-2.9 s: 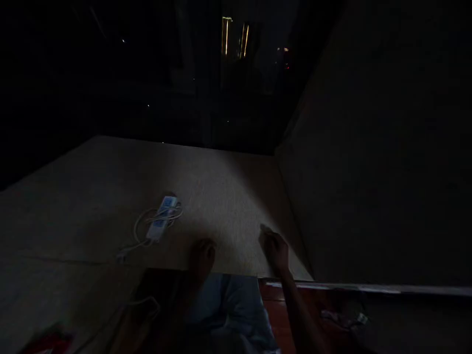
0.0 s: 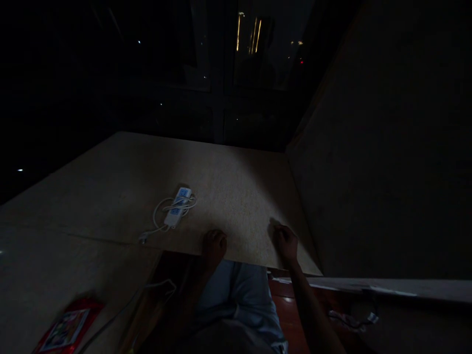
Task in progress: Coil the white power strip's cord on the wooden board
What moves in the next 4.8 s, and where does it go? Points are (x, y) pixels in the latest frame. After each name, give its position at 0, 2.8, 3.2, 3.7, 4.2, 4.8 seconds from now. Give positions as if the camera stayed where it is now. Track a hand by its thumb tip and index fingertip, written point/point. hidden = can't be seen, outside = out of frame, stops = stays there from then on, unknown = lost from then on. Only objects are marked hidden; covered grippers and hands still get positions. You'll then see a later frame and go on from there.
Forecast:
white power strip with cord: (178, 206) (251, 182) (240, 192) (228, 197) (236, 199) (248, 208)
left hand: (222, 237)/(227, 239) (247, 196)/(247, 191) (239, 200)/(241, 199) (229, 202)/(232, 201) (237, 208)/(237, 204) (250, 222)/(236, 205)

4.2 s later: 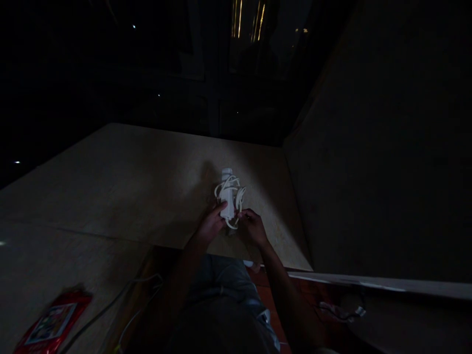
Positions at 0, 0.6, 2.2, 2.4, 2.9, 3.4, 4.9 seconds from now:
white power strip with cord: (228, 195) (241, 204) (195, 203) (195, 203) (196, 201) (195, 201) (199, 203)
left hand: (228, 204)/(228, 199) (241, 219)/(229, 201) (203, 209)/(184, 201) (205, 208)/(187, 199) (208, 204)/(195, 200) (206, 204)/(194, 199) (255, 219)/(250, 218)
right hand: (238, 214)/(237, 217) (252, 208)/(253, 209) (269, 233)/(271, 237) (268, 233)/(270, 240) (266, 236)/(266, 239) (265, 239)/(266, 240) (275, 243)/(274, 237)

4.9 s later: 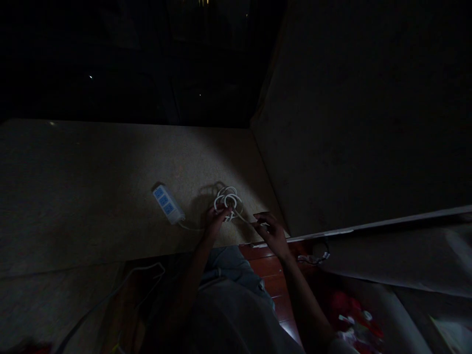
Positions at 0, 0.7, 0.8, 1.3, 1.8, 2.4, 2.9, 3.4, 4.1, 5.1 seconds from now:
left hand: (232, 207)/(228, 206) (217, 204)/(217, 201) (218, 204)/(218, 201) (228, 207)/(223, 200) (230, 213)/(227, 205) (226, 219)/(224, 215) (212, 212)/(211, 211) (206, 210)/(206, 207) (206, 207)/(208, 205) (217, 219)/(209, 197)
right hand: (254, 224)/(253, 219) (244, 216)/(243, 208) (244, 211)/(245, 205) (243, 208)/(237, 199) (240, 212)/(234, 207) (235, 217)/(232, 218) (238, 206)/(238, 204) (241, 201)/(239, 202) (221, 212)/(220, 212) (258, 187)/(262, 183)

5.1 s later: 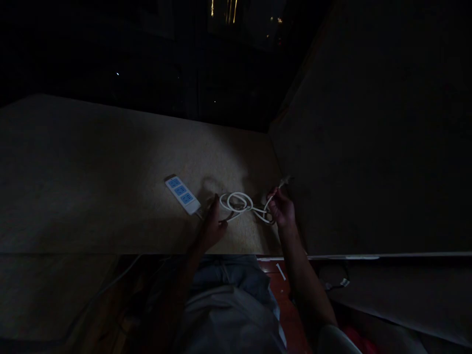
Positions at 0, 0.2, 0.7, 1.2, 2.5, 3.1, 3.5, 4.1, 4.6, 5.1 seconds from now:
white power strip with cord: (183, 195) (184, 194) (164, 186) (141, 176) (147, 175) (151, 176) (150, 176) (151, 176) (147, 176) (136, 176)
left hand: (228, 222)/(221, 196) (229, 221)/(228, 205) (197, 214)/(201, 215) (161, 209)/(164, 208) (248, 232)/(252, 228) (246, 215)/(246, 212) (247, 218)/(247, 218) (233, 234)/(235, 220) (223, 215)/(228, 210) (193, 207)/(195, 207)
right hand: (275, 192)/(281, 189) (279, 187)/(285, 184) (284, 189)/(290, 185) (286, 191)/(292, 187) (276, 209)/(275, 205) (262, 220)/(259, 217) (284, 214)/(281, 216) (297, 210)/(288, 215) (306, 199)/(297, 203) (329, 183)/(322, 185)

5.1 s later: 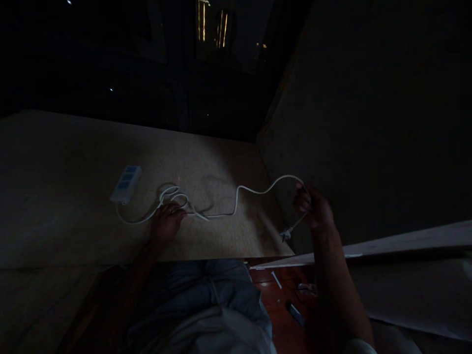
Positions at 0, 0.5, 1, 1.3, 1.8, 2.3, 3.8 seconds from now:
left hand: (183, 214)/(185, 214) (183, 215)/(185, 212) (196, 217)/(200, 208) (204, 213)/(207, 211) (203, 213)/(207, 212) (193, 237)/(191, 237) (191, 244)/(194, 242)
right hand: (305, 184)/(299, 186) (290, 185)/(287, 190) (256, 186)/(259, 185) (229, 206)/(226, 198) (210, 209)/(210, 211) (216, 207)/(217, 209) (213, 215)/(212, 215)

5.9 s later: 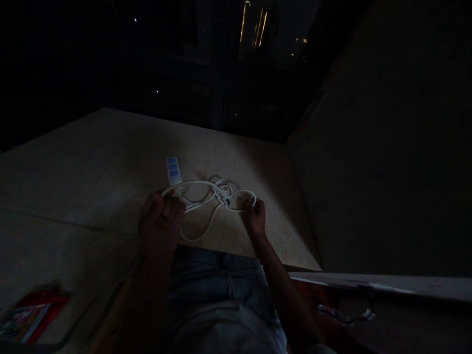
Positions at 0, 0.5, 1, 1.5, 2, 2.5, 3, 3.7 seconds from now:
left hand: (162, 194)/(163, 206) (199, 201)/(206, 205) (223, 218)/(226, 224) (259, 242)/(266, 231) (209, 200)/(211, 196) (196, 196)/(197, 195) (188, 199)/(190, 198) (195, 210)/(196, 211)
right hand: (249, 203)/(251, 200) (252, 216)/(253, 207) (259, 230)/(256, 221) (273, 231)/(258, 222) (305, 210)/(288, 215) (291, 180)/(277, 192) unknown

